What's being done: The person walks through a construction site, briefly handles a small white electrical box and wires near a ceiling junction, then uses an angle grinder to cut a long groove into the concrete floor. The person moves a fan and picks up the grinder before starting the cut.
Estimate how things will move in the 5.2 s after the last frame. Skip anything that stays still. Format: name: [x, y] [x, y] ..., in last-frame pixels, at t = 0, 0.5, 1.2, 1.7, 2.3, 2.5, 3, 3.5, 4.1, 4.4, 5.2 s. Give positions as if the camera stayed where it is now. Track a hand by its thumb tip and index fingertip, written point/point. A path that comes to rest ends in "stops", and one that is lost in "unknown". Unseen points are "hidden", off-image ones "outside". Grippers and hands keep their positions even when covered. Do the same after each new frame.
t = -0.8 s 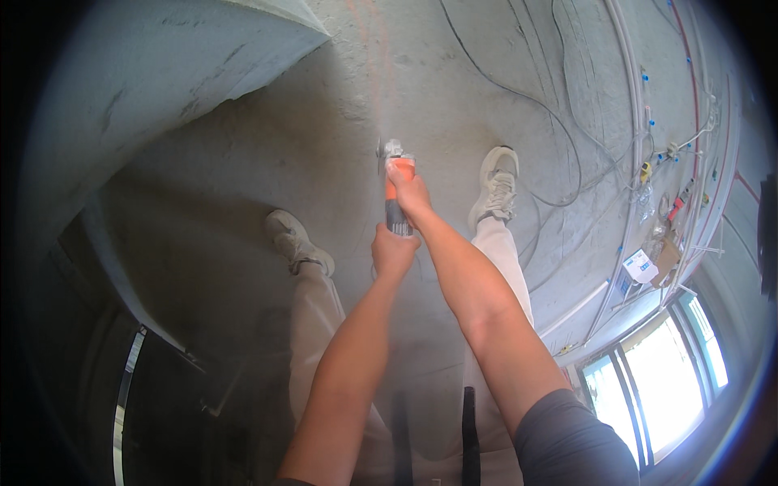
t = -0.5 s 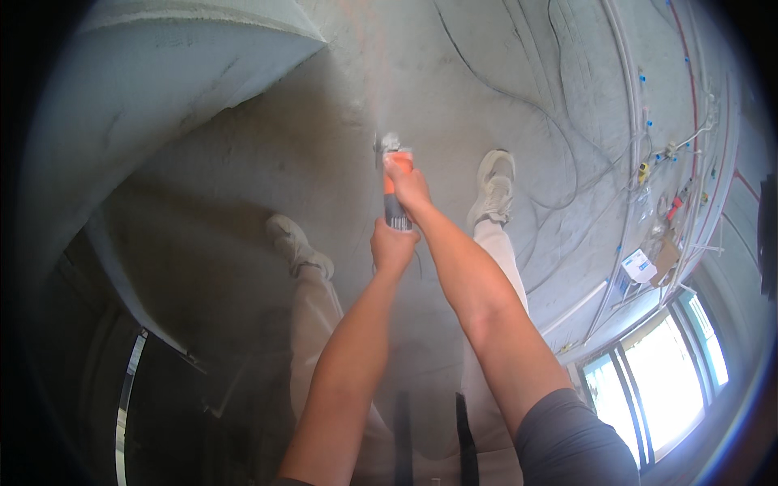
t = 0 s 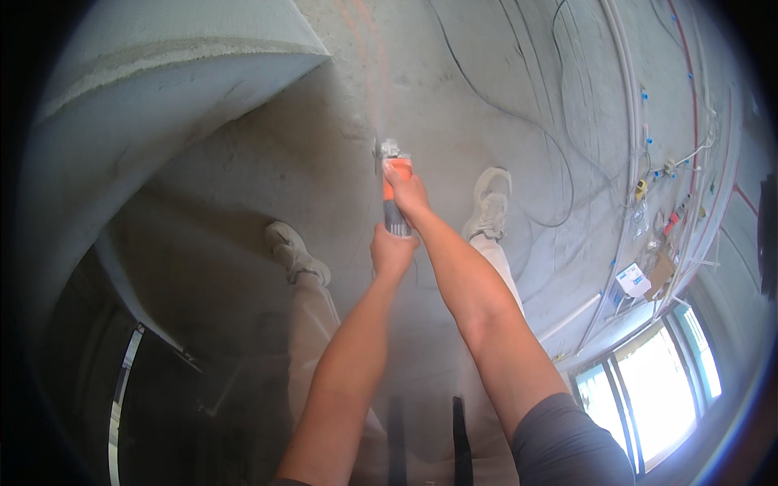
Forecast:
orange and black angle grinder: [395, 192] [399, 179] [399, 165] [400, 155] [400, 142] [400, 138] [397, 126] [396, 116] [394, 103] [394, 97] [396, 81]
left hand: [413, 239]/[393, 230] [420, 223]/[400, 216] [422, 214]/[402, 207] [426, 200]/[404, 195] [426, 186]/[404, 182] [426, 182]/[404, 179] [430, 166]/[403, 169] [429, 144]/[395, 161] [431, 135]/[395, 145] [431, 124]/[399, 140] [432, 112]/[400, 125]
right hand: [385, 166]/[395, 179] [387, 150]/[396, 163] [387, 142]/[399, 159] [387, 130]/[400, 148] [383, 115]/[402, 134] [384, 114]/[403, 131] [379, 100]/[402, 119] [379, 93]/[404, 111] [377, 80]/[403, 99] [375, 73]/[409, 83] [372, 58]/[407, 52]

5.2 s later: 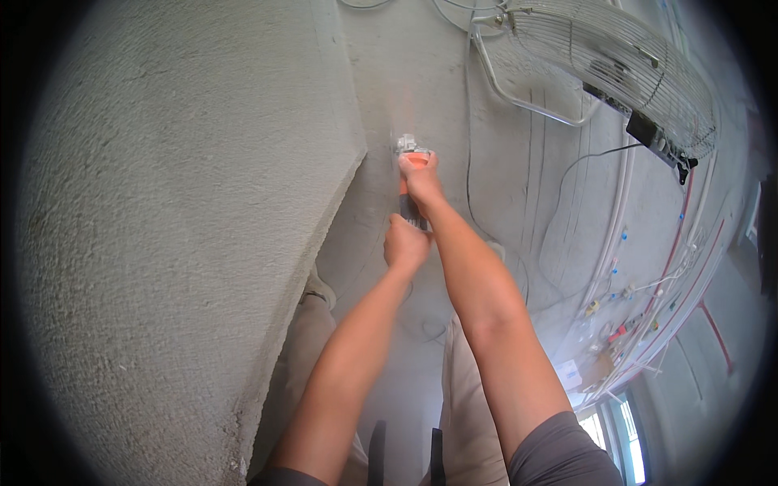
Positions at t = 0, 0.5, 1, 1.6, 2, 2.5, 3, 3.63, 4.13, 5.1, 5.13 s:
orange and black angle grinder: [413, 186] [417, 168] [420, 159] [416, 140] [420, 133] [421, 123] [424, 110] [431, 121] [447, 230] [392, 296] [387, 302]
left hand: [432, 228]/[403, 227] [440, 212]/[409, 212] [442, 205]/[412, 198] [443, 188]/[419, 189] [447, 178]/[419, 181] [448, 168]/[418, 173] [449, 157]/[425, 162] [452, 170]/[431, 173] [432, 302]/[412, 287] [318, 362]/[312, 363] [317, 364]/[311, 364]
right hand: [401, 158]/[432, 154] [405, 140]/[436, 136] [407, 130]/[438, 125] [407, 117]/[441, 114] [409, 107]/[442, 105] [409, 97]/[445, 95] [411, 86]/[449, 84] [418, 100]/[455, 98] [455, 184]/[451, 188] [405, 278]/[400, 277] [401, 281]/[396, 280]

